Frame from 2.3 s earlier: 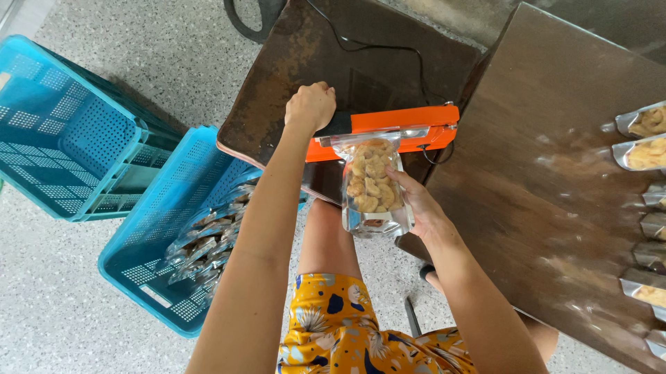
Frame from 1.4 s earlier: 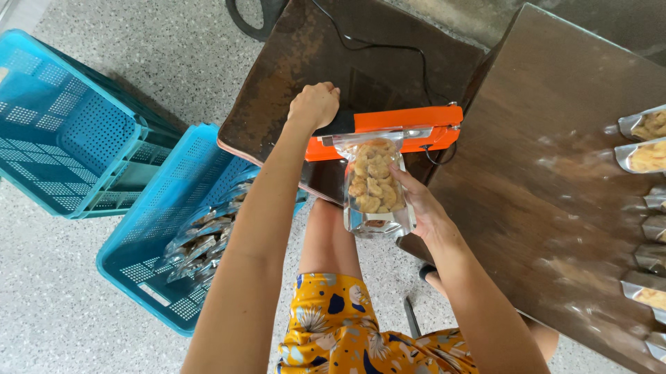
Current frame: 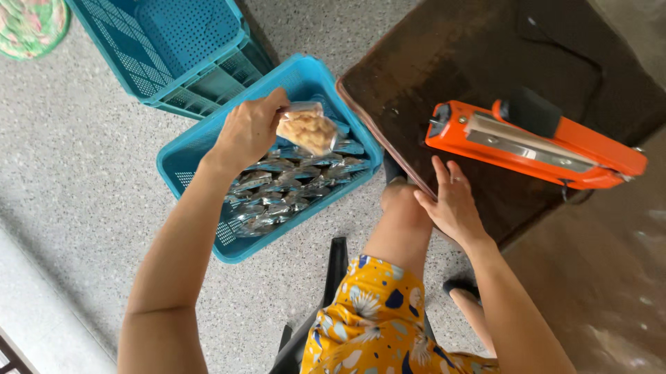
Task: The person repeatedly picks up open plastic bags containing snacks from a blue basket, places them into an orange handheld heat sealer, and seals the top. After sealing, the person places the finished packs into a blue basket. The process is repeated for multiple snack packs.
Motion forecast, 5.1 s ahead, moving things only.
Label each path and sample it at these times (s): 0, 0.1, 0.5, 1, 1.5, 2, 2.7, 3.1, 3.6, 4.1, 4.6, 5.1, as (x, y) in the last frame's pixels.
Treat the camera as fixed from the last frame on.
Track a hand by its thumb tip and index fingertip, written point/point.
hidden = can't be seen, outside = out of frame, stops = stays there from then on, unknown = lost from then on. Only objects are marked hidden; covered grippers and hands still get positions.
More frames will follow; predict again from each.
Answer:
orange heat sealer: (536, 143) (536, 143) (536, 143) (536, 143) (536, 143) (536, 143) (536, 143) (536, 143) (542, 157) (533, 145) (532, 144) (527, 143)
clear snack pouch: (307, 129) (289, 116) (277, 119) (280, 127) hidden hidden hidden hidden hidden hidden hidden hidden
clear snack pouch: outside outside outside outside outside outside outside (645, 291) (512, 252) (486, 197) (494, 194) (492, 198)
left hand: (281, 111)/(283, 106) (264, 107)/(266, 103) (267, 116)/(270, 112) (277, 130)/(273, 125) (313, 146)/(312, 140) outside outside outside (645, 79)/(615, 72) (572, 71)/(539, 74) (559, 73)/(529, 79) (546, 71)/(520, 76)
right hand: (416, 193)/(438, 154) (409, 189)/(433, 152) (403, 190)/(422, 155) (399, 187)/(421, 154) (405, 195)/(429, 160) outside outside outside (614, 303)/(570, 274) (573, 214)/(530, 199) (582, 206)/(540, 191) (574, 209)/(531, 196)

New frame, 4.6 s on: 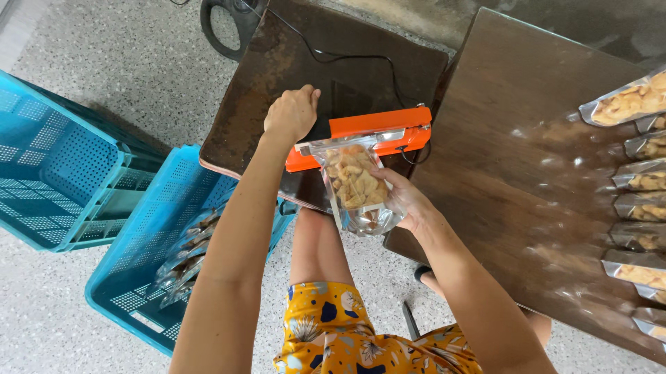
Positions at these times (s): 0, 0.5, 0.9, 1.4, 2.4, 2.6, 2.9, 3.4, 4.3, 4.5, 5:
orange heat sealer: (359, 137) (361, 136) (361, 137) (360, 138) (359, 135) (340, 129) stops
clear snack pouch: (356, 184) (359, 186) (358, 190) (357, 189) (356, 190) (348, 213) (324, 241) (170, 203) (211, 183) (211, 184) hidden
left hand: (317, 91)/(309, 101) (316, 92)/(310, 100) (314, 91)/(310, 101) (313, 91)/(310, 103) (320, 83)/(316, 88) (313, 74)/(318, 66) (283, 180)/(285, 162) (129, 195)/(128, 188) (201, 184)/(201, 179) (205, 187)/(203, 181) (217, 205)/(215, 200)
right hand: (374, 171)/(354, 172) (375, 174)/(355, 177) (374, 177)/(357, 181) (373, 176)/(357, 184) (375, 183)/(356, 187) (365, 214)/(352, 192) (334, 249)/(325, 217) (276, 211)/(269, 174) (267, 206)/(267, 170) (262, 206)/(261, 169) (276, 205)/(275, 176)

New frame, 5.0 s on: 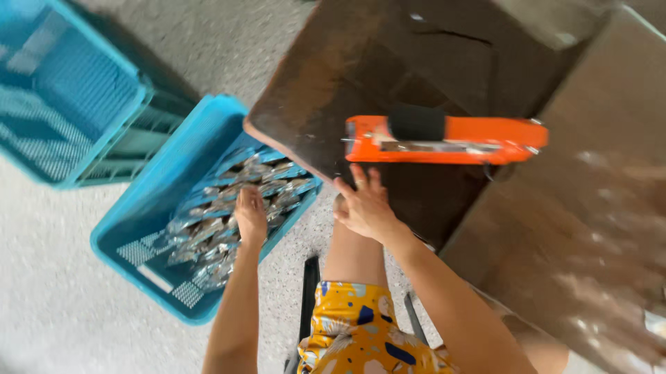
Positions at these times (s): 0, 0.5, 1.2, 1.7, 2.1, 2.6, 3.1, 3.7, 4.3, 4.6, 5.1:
clear snack pouch: outside outside outside (553, 247) (455, 236) (427, 196) (428, 205) (445, 226) (454, 231) (448, 219) (430, 197)
left hand: (257, 197)/(256, 191) outside outside outside/(665, 210) (464, 72)/(453, 69) (436, 75)/(418, 78) (467, 89)/(473, 79) (437, 168)/(432, 162) (419, 186)/(407, 182) (392, 242)/(392, 228) (479, 55)/(465, 47)
right hand: (335, 214)/(337, 181) (615, 245)/(630, 222) outside outside/(639, 248) (540, 259)/(493, 247) (489, 194)/(446, 194) (485, 201)/(447, 198) (511, 237)/(470, 233) (526, 241)/(483, 235) (516, 228)/(475, 220) (492, 197)/(452, 197)

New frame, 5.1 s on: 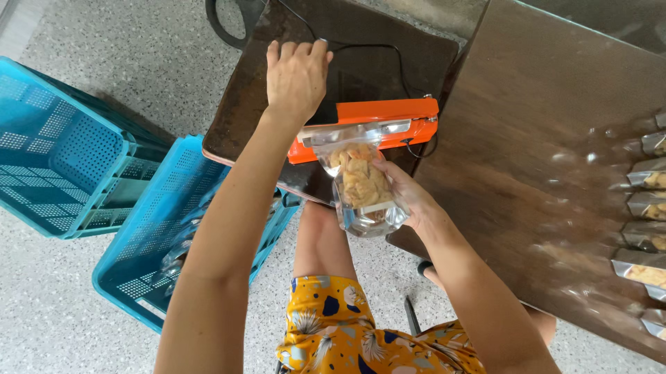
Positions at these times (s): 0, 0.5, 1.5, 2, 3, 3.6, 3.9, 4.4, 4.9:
orange heat sealer: (364, 125) (364, 127) (369, 128) (368, 128) (364, 124) (346, 126) stops
clear snack pouch: (362, 180) (361, 175) (365, 179) (364, 178) (361, 180) (308, 247) (191, 208) (179, 159) (208, 166)
left hand: (328, 53)/(321, 49) (317, 73)/(309, 83) (319, 78)/(316, 88) (319, 79)/(316, 91) (320, 72)/(314, 80) (273, 196)/(276, 175) (144, 191)/(145, 184) (173, 159)/(173, 155) (217, 176)/(209, 158)
right hand: (377, 162)/(354, 170) (377, 150)/(354, 156) (379, 156)/(359, 159) (378, 156)/(357, 164) (377, 161)/(356, 170) (314, 247)/(311, 212) (243, 212)/(244, 175) (279, 208)/(279, 171) (267, 207)/(266, 166)

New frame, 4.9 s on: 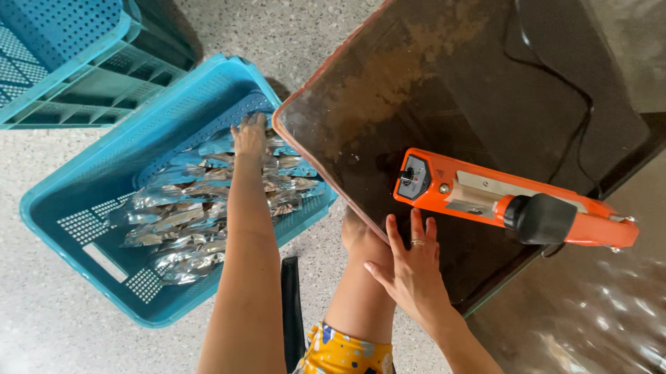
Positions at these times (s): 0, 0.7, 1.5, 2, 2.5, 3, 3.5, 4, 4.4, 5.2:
orange heat sealer: (515, 203) (515, 203) (515, 203) (515, 203) (515, 203) (549, 227) (547, 223) (538, 218) (534, 216) (527, 212)
clear snack pouch: outside outside outside outside outside (573, 357) (596, 373) outside outside outside
left hand: (267, 147)/(264, 120) (399, 280)/(405, 278) outside outside outside (636, 192)/(589, 177) (619, 190)/(568, 182) (603, 188)/(553, 177) (595, 189)/(547, 175) (589, 187)/(546, 172)
right hand: (368, 266)/(391, 215) (480, 316)/(487, 280) outside outside outside (628, 369)/(569, 336) (643, 369)/(585, 341) outside/(580, 328) outside/(581, 327) outside/(575, 328)

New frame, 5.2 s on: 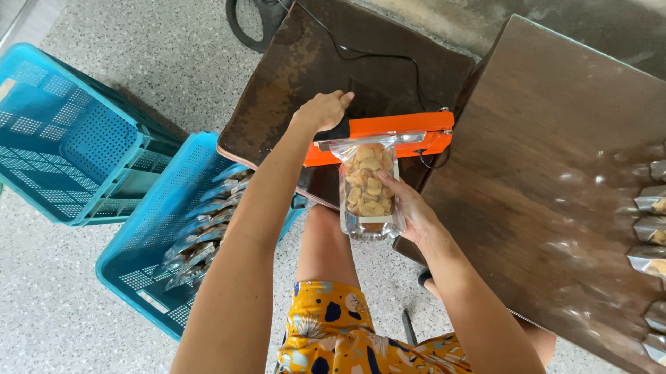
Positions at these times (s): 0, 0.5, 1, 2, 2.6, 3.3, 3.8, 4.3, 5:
clear snack pouch: (368, 187) (368, 187) (351, 231) (99, 236) (128, 242) (134, 227) hidden hidden hidden
left hand: (349, 94)/(343, 99) (347, 99)/(351, 95) (361, 85)/(361, 69) (101, 243)/(104, 236) (142, 242)/(136, 239) (218, 212)/(204, 196) (613, 327)/(623, 318) outside outside
right hand: (383, 174)/(372, 173) (383, 174)/(371, 174) (367, 223)/(362, 205) (291, 214)/(296, 175) (273, 210)/(285, 172) (301, 207)/(306, 175) outside outside outside

